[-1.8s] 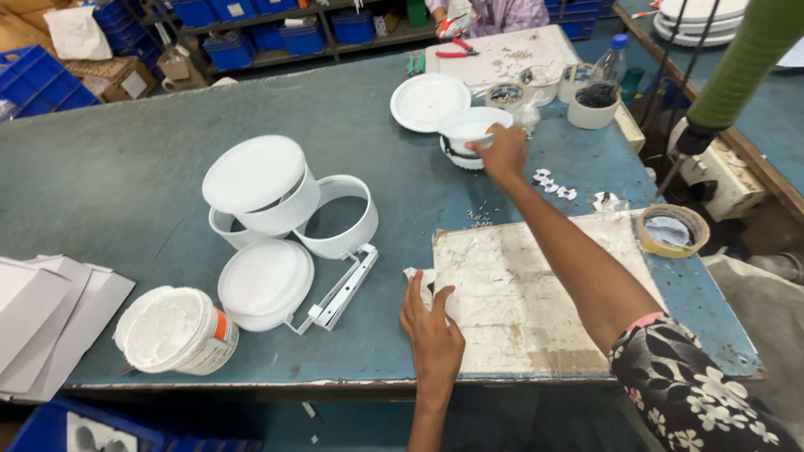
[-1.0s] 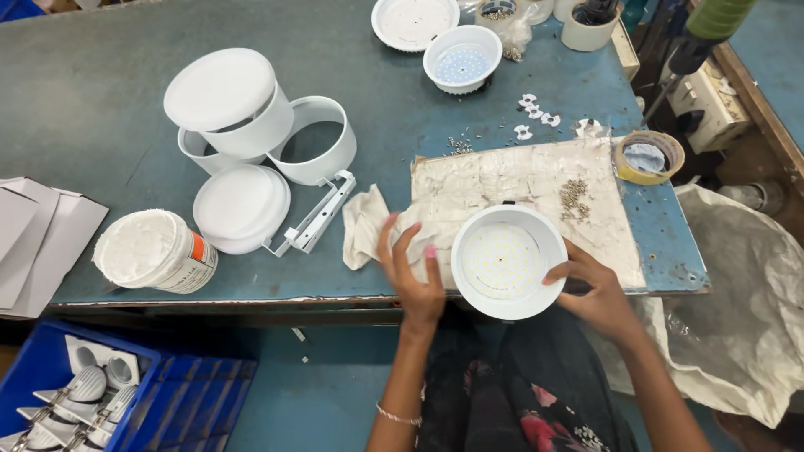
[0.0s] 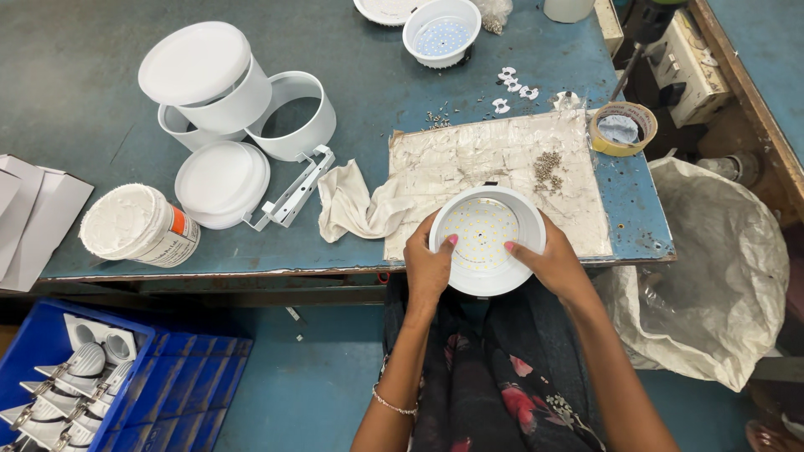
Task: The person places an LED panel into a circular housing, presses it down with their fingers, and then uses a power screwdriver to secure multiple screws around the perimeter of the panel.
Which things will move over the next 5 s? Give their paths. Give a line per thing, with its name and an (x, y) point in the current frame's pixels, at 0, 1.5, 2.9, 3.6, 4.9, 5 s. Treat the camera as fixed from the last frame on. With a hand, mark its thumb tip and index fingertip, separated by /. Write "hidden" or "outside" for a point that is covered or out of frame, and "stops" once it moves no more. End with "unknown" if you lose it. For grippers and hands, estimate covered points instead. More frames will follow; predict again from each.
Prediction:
left hand: (456, 238)/(446, 212) (460, 230)/(443, 215) (477, 271)/(489, 213) (472, 270)/(497, 228) (484, 270)/(490, 220) (487, 271)/(490, 220)
right hand: (505, 248)/(514, 210) (502, 237)/(512, 209) (524, 209)/(508, 209) (526, 216)/(512, 224) (521, 206)/(509, 208) (520, 206)/(509, 208)

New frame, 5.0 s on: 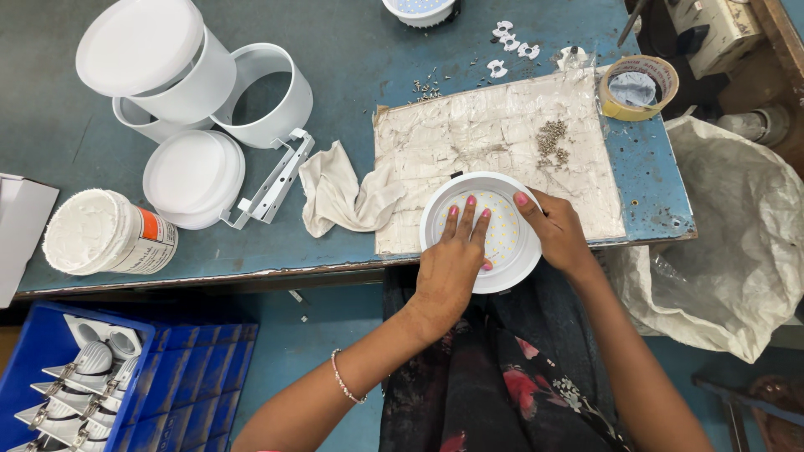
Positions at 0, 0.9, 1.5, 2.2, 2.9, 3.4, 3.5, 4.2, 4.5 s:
white round housing with LED panel: (482, 232) (486, 224) (486, 220) stops
left hand: (484, 266)/(485, 211) (478, 246)/(476, 204) (483, 254)/(479, 205) (474, 244)/(476, 203) stops

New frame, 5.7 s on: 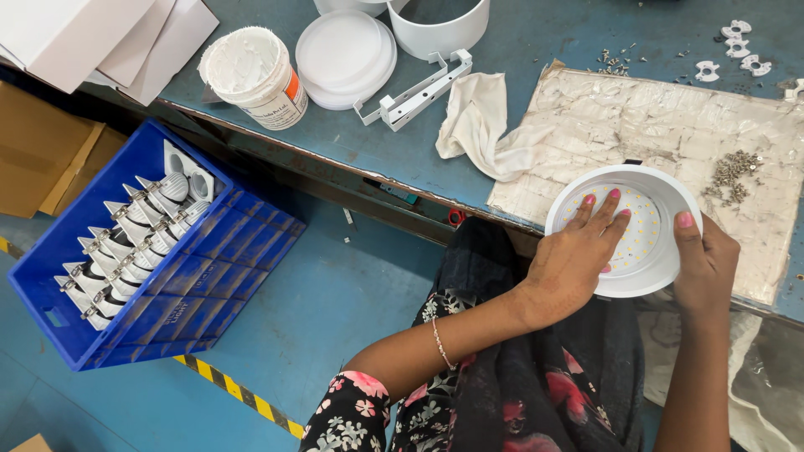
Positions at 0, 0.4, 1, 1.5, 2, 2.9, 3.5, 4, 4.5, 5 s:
white round housing with LED panel: (623, 230) (623, 233) (626, 245) (626, 240) (651, 237) (633, 214) stops
small metal screw: hidden hidden hidden hidden hidden hidden hidden (635, 234) (645, 258) (644, 256)
left hand: (597, 259)/(624, 211) (599, 262)/(625, 213) (588, 254)/(642, 229) (580, 263)/(641, 235) (617, 269)/(662, 249) (582, 68)/(578, 70) (602, 41)/(587, 50) (628, 239)/(619, 200) (636, 262)/(629, 214) (640, 263)/(636, 217)
right hand: (686, 213)/(664, 226) (686, 218)/(666, 227) (684, 228)/(659, 222) (685, 223)/(658, 220) (705, 214)/(671, 217) outside outside outside outside outside

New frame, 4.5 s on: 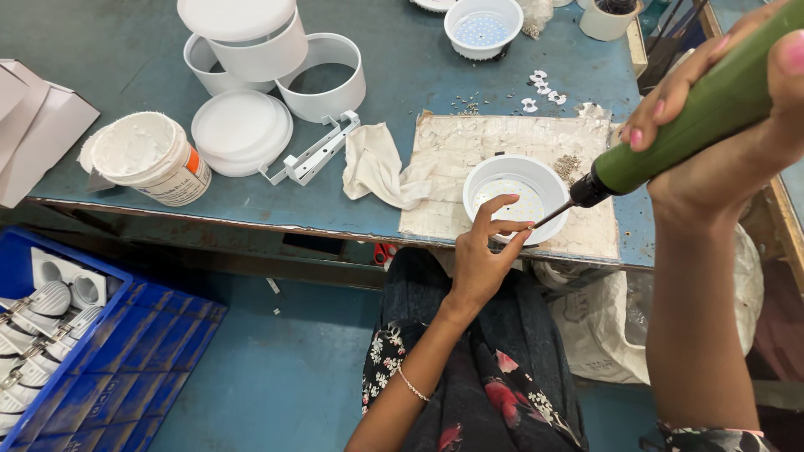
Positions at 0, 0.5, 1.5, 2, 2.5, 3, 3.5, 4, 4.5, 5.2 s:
green power screwdriver: (710, 110) (706, 112) (699, 95) (670, 87) (662, 90) (649, 86) (665, 76) (733, 81) (766, 57) (749, 81)
small metal screw: (531, 227) (530, 227) (530, 208) (523, 210) (520, 208) (517, 204) hidden hidden hidden hidden
left hand: (526, 232)/(512, 197) (529, 233)/(517, 199) (531, 216)/(524, 176) (472, 180)/(454, 202) (470, 182)/(454, 200) (467, 181)/(454, 200) (469, 182)/(456, 199) (445, 106)/(440, 108) (451, 99)/(448, 101) (508, 176)/(514, 174)
right hand: (793, 72)/(710, 94) (795, 74)/(712, 89) (787, 61)/(704, 65) (661, 72)/(639, 83) (647, 79)/(633, 88) (615, 79)/(598, 98) (642, 77)/(615, 93) (798, 40)/(723, 67) outside/(713, 61) outside/(744, 64)

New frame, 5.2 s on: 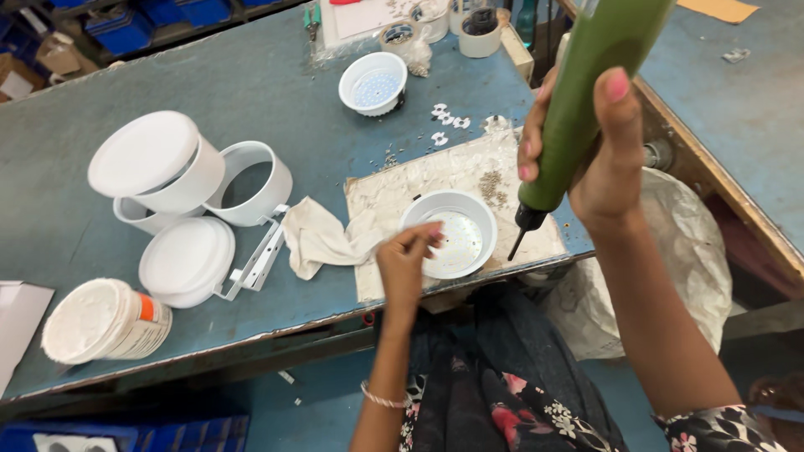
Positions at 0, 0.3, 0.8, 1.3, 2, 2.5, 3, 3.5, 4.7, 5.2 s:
green power screwdriver: (584, 94) (564, 109) (555, 111) (538, 111) (478, 96) (468, 93) (449, 99) (476, 77) (555, 61) (538, 113)
small metal screw: hidden (470, 249) (468, 253) (463, 248) (440, 228) (437, 227) (434, 231) hidden hidden hidden
left hand: (431, 226)/(437, 221) (464, 253)/(462, 235) (464, 256)/(460, 228) (463, 249)/(458, 223) (416, 242)/(408, 262) (414, 244)/(408, 262) (413, 244)/(409, 258) (403, 235)/(400, 254) (382, 140)/(379, 139) (456, 261)/(439, 234)
right hand: (632, 82)/(547, 110) (631, 89)/(535, 112) (597, 108)/(521, 123) (575, 108)/(507, 121) (477, 93)/(462, 101) (466, 93)/(456, 102) (444, 98)/(437, 113) (486, 72)/(461, 89) (570, 71)/(513, 98) (595, 105)/(513, 127)

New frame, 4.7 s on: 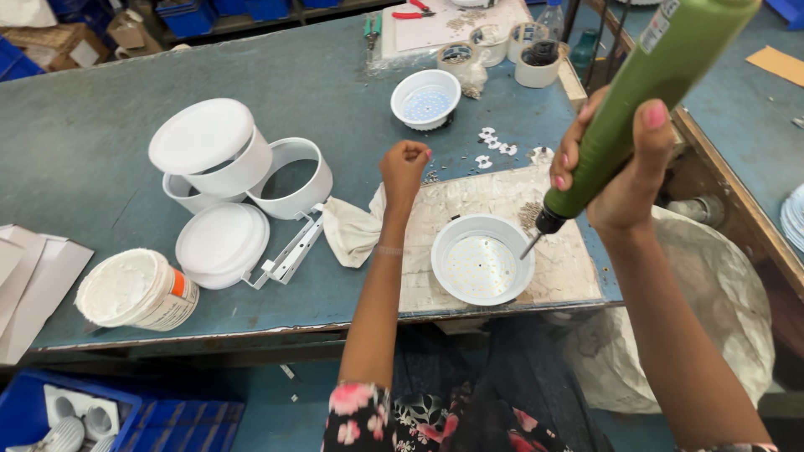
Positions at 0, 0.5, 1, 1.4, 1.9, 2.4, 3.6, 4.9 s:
green power screwdriver: (641, 100) (622, 150) (610, 160) (596, 164) (535, 145) (511, 139) (545, 205) (517, 229)
small metal screw: hidden (492, 273) (490, 279) (486, 271) (453, 273) (447, 266) (443, 295) (443, 304)
left hand: (429, 151)/(426, 149) (493, 281)/(480, 252) (492, 283)/(481, 252) (485, 276)/(476, 252) (425, 254)/(429, 262) (449, 262)/(438, 275) (444, 268)/(431, 280) (443, 265)/(429, 279)
right hand: (661, 113)/(586, 130) (693, 152)/(587, 159) (653, 170)/(568, 174) (646, 172)/(563, 166) (545, 151)/(505, 153) (516, 149)/(487, 153) (554, 235)/(515, 208) (503, 272)/(484, 236)

